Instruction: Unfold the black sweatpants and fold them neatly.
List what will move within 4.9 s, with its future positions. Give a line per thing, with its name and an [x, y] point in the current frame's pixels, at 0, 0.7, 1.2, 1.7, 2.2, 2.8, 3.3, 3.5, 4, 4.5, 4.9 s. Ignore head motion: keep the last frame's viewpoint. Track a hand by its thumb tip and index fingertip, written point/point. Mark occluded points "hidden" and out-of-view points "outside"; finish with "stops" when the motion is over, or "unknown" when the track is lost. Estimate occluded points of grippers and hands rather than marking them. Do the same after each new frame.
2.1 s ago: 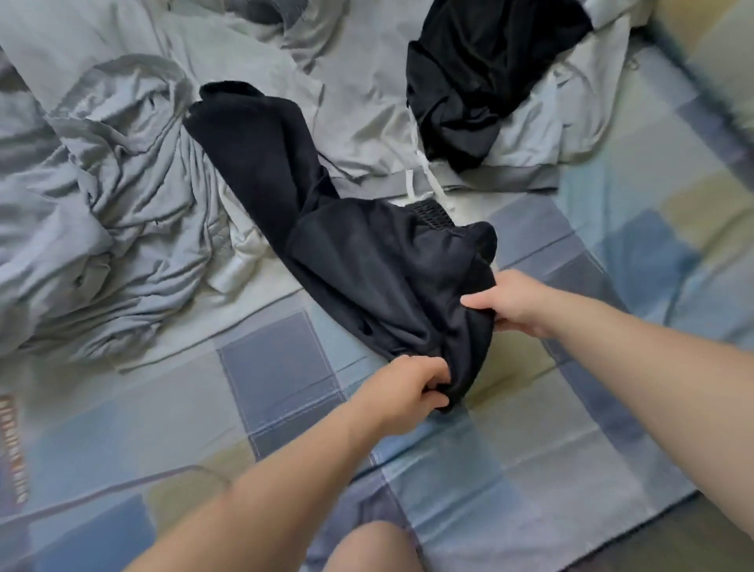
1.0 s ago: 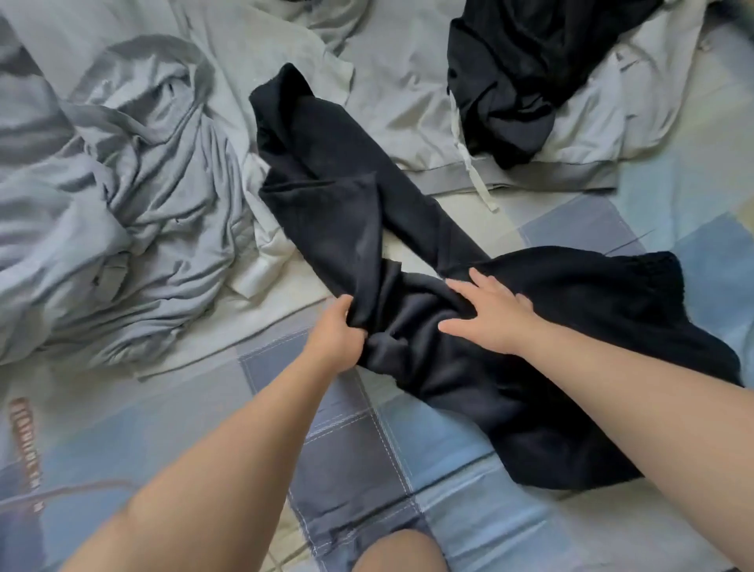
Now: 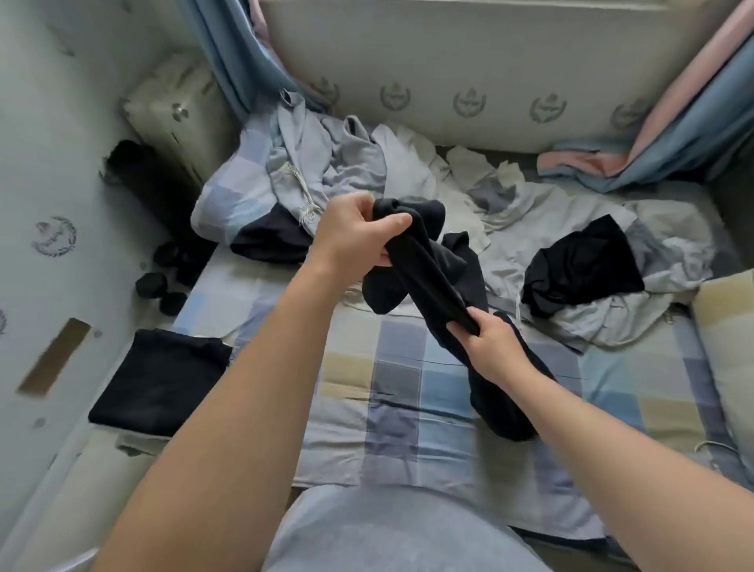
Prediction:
black sweatpants: [459, 301] [313, 244] [317, 279] [436, 305] [531, 361] [540, 312] [582, 351] [582, 351] [511, 307] [485, 345] [593, 385]
left hand: [405, 222]/[383, 230] [309, 181]/[327, 175] [381, 170]/[370, 181] [494, 181]/[458, 198] [547, 301]/[527, 309] [561, 168]/[543, 206] [552, 340]/[548, 333] [524, 276]/[515, 290] [592, 195]/[588, 244] [461, 193]/[444, 184] [538, 316]/[530, 326]
right hand: [450, 319]/[450, 329] [337, 88]/[347, 134] [381, 252]/[381, 221] [502, 312]/[505, 319] [589, 248]/[561, 252] [615, 340]/[626, 344] [622, 289]/[608, 273] [654, 272]/[634, 263] [503, 343]/[515, 299] [570, 291]/[572, 316] [643, 251]/[640, 275]

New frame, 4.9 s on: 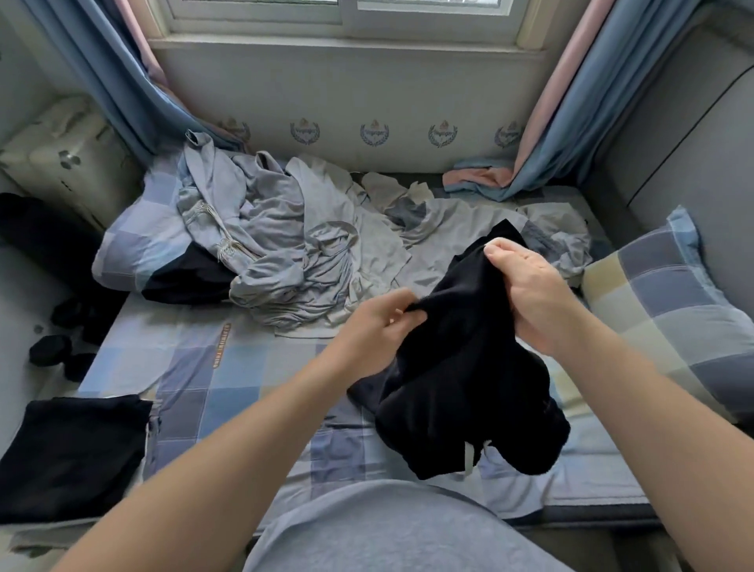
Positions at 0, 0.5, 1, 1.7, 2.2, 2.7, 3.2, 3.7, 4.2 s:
black sweatpants: [465, 366] [409, 351] [442, 350] [430, 343] [349, 333] [380, 343] [413, 350] [391, 331] [426, 351]
left hand: [420, 314]/[412, 324] [423, 223]/[426, 238] [422, 309]/[412, 300] [396, 224]/[398, 249] [336, 178]/[347, 194] [353, 250]/[345, 246] [380, 256]/[391, 265] [319, 249]/[350, 253] [433, 304]/[421, 292]
right hand: [482, 247]/[480, 267] [457, 347]/[458, 349] [491, 253]/[452, 271] [492, 289]/[511, 264] [401, 328]/[406, 328] [423, 283]/[413, 294] [423, 306]/[424, 273] [430, 311]/[414, 302] [443, 265]/[449, 217]

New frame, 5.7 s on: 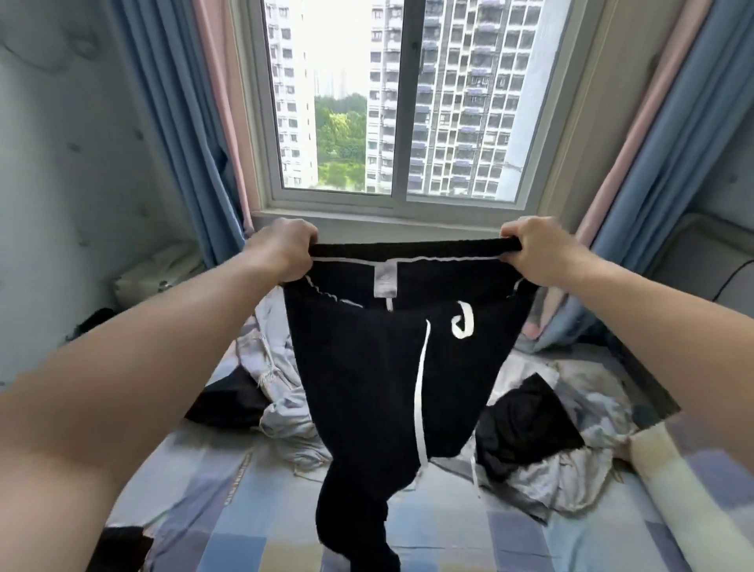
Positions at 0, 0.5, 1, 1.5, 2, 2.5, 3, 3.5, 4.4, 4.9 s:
black sweatpants: [389, 389] [374, 275] [382, 257] [412, 226] [422, 214] [426, 196] [439, 185] [412, 189] [201, 177] [71, 386]
left hand: [294, 252]/[313, 253] [220, 103]/[248, 116] [231, 87]/[267, 101] [303, 88]/[297, 13] outside/[290, 16] outside [484, 4]/outside [373, 31]/outside outside unknown
right hand: [503, 253]/[504, 255] [498, 127]/[478, 122] [547, 106]/[533, 118] [563, 74]/[578, 27] [596, 4]/[591, 18] outside outside outside/[435, 69] outside outside

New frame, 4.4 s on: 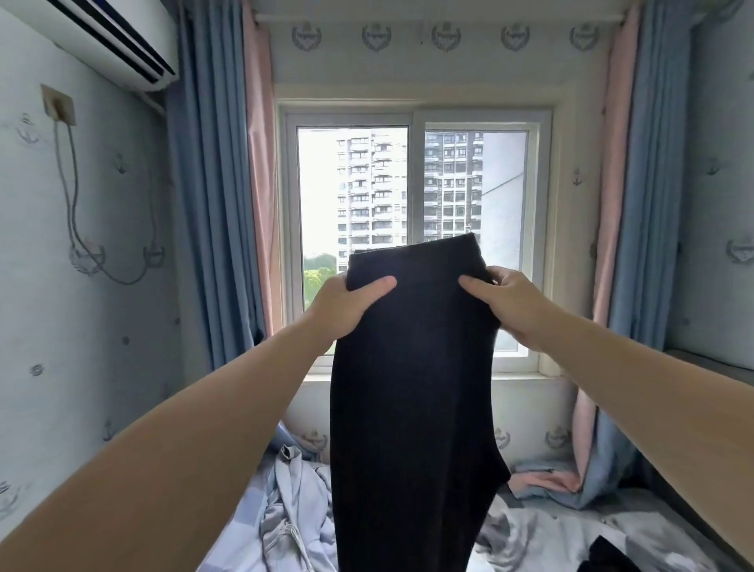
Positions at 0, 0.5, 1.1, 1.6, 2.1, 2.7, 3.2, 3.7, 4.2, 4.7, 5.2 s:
black sweatpants: [415, 419] outside outside outside outside outside outside outside outside outside outside
left hand: [392, 279]/[388, 283] [535, 319]/[520, 338] [505, 430]/[501, 432] [416, 546]/[411, 545] outside/[398, 563] outside outside outside outside unknown
right hand: [459, 280]/[458, 277] [680, 308]/[653, 311] [620, 398]/[619, 408] [473, 536]/[474, 540] outside/[453, 564] outside outside outside outside unknown

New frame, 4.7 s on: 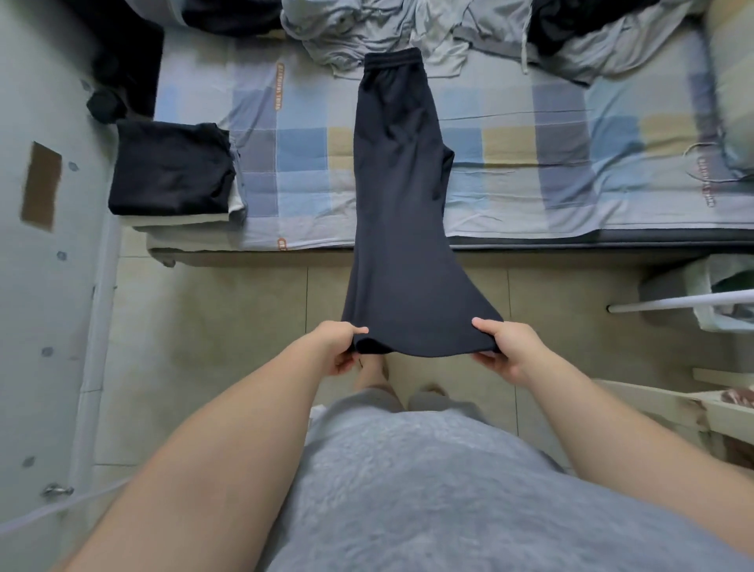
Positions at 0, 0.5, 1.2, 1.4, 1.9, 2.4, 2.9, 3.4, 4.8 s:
black sweatpants: [403, 212] [414, 239] [405, 158] [400, 143] [398, 145] [398, 159] [399, 164] [399, 150] [398, 160]
left hand: [368, 336]/[360, 343] [385, 359]/[382, 364] [353, 127]/[359, 123] [354, 98]/[359, 93] [371, 90]/[374, 100] [382, 196]/[368, 196] [381, 220]/[370, 234] [370, 183]/[366, 191] [376, 162]/[348, 158]
right hand: [469, 325]/[475, 326] [501, 345]/[504, 345] [473, 107]/[476, 112] [460, 82]/[462, 89] [432, 101]/[432, 105] [424, 199]/[439, 198] [428, 216]/[435, 226] [445, 189]/[450, 194] [422, 158]/[438, 159]

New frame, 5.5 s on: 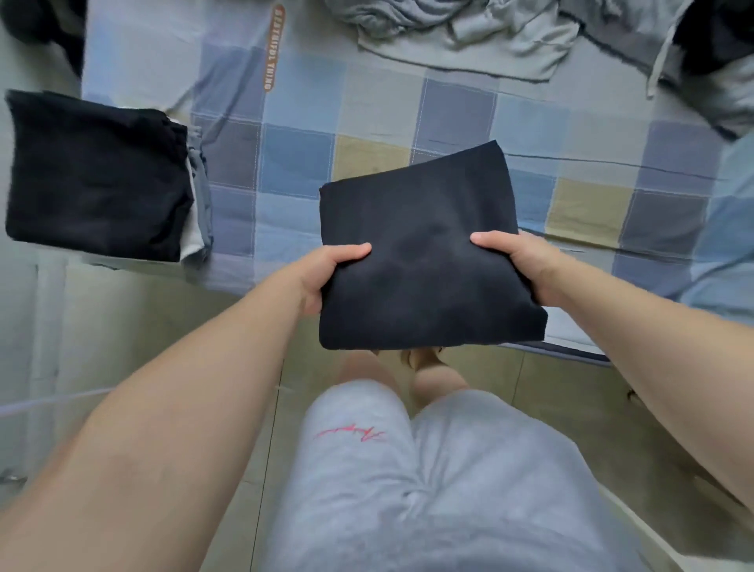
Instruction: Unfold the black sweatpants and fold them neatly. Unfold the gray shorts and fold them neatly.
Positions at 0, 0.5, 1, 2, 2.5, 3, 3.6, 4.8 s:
black sweatpants: [424, 254] [213, 213] [8, 174] [99, 180] [78, 179] [78, 179] [78, 179] hidden
left hand: [371, 250]/[378, 264] [139, 219]/[158, 208] outside [95, 178]/[84, 136] [33, 131]/[42, 110] [137, 65]/[146, 38] [475, 69]/[465, 39] [419, 4]/outside
right hand: [471, 239]/[468, 238] [279, 203]/[294, 176] [52, 179]/[88, 163] [99, 210]/[122, 151] [58, 169]/[68, 115] [256, 139]/[277, 64] [598, 143]/[627, 78] outside

